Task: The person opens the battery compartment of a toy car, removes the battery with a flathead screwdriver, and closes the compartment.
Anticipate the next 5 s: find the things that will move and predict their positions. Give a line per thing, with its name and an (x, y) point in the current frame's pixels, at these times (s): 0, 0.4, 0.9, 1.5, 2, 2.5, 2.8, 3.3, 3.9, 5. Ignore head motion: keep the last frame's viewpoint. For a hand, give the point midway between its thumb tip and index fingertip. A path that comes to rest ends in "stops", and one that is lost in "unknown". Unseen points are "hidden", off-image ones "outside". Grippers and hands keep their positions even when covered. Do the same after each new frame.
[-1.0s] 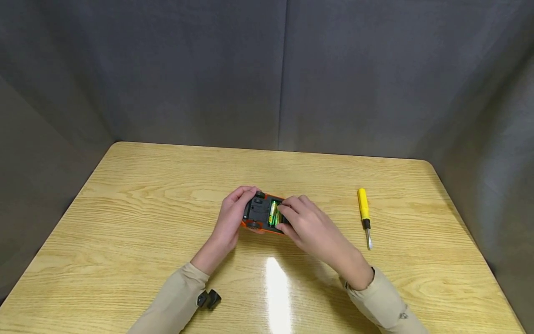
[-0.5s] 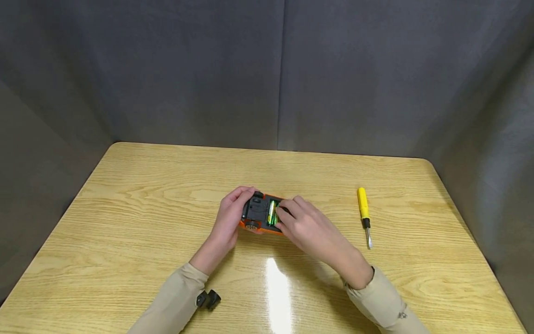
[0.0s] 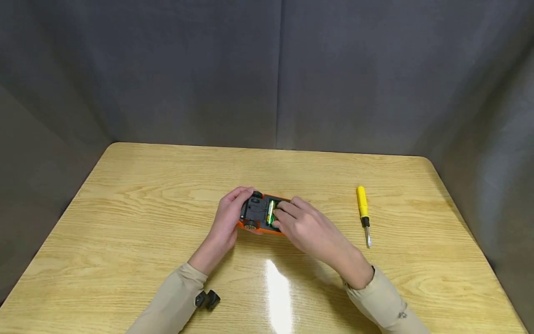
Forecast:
green AA battery: (275, 217) (275, 219) (276, 220) (277, 219) (277, 224) (283, 216) (306, 194) (320, 182) (330, 179) (328, 201)
blue AA battery: hidden hidden hidden (284, 218) (285, 223) (281, 215) (279, 211) (276, 208) stops
green AA battery: (270, 212) (270, 213) (270, 213) (271, 214) (273, 216) (268, 210) (264, 206) stops
left hand: (258, 191) (258, 191) (258, 191) (259, 191) (262, 192) (255, 188) (251, 184) stops
right hand: (276, 217) (274, 221) (274, 222) (275, 219) (274, 227) (280, 217) (303, 195) (318, 184) (326, 178) (324, 198)

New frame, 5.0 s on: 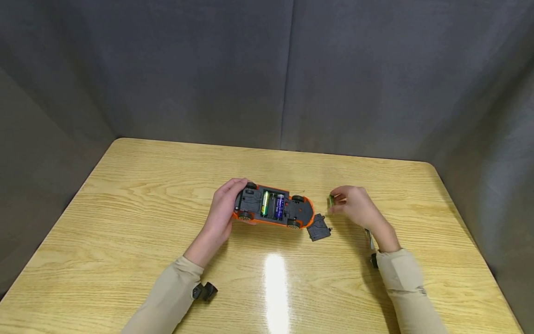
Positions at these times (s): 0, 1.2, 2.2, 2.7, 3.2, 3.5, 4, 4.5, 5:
right hand: (326, 200) (314, 187) (281, 210) (281, 210) (280, 207) (280, 208) (277, 210) (279, 209) (274, 212)

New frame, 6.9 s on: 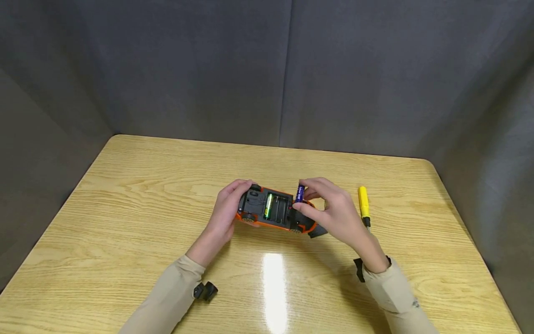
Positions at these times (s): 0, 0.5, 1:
blue AA battery: (300, 194) (312, 187) (323, 183)
right hand: (296, 194) (309, 187) (319, 183)

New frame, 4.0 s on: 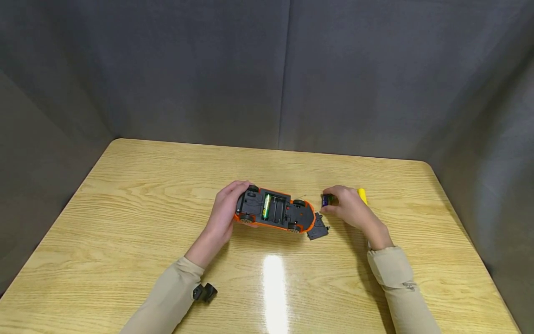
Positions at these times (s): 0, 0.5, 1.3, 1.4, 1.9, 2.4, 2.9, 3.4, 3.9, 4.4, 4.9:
green AA battery: (266, 207) (266, 207) (268, 207) (268, 207) (270, 208) (271, 209) (272, 214) (273, 217) (274, 214) (275, 211) (275, 210)
right hand: (320, 199) (319, 197) (308, 187) (302, 190) (283, 201) (273, 209) (273, 211) (273, 214) (274, 211) (276, 209) (277, 206)

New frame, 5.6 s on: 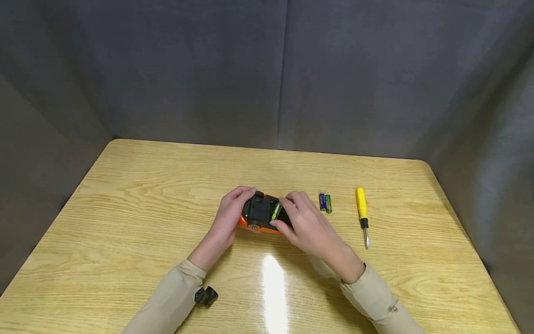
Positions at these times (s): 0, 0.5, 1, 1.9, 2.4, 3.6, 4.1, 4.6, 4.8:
green AA battery: (276, 212) (278, 213) (279, 210) (289, 201) (298, 194) (313, 185) (319, 187) (320, 190) (322, 192)
right hand: (276, 210) (279, 212) (280, 210) (288, 200) (298, 194) (310, 185) (317, 186) (318, 189) (318, 191)

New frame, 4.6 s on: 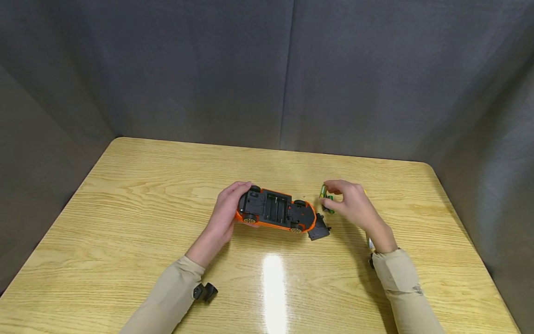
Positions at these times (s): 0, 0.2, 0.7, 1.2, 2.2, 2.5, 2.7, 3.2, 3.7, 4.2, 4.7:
green AA battery: (323, 191) (324, 192) (322, 196) (318, 201) stops

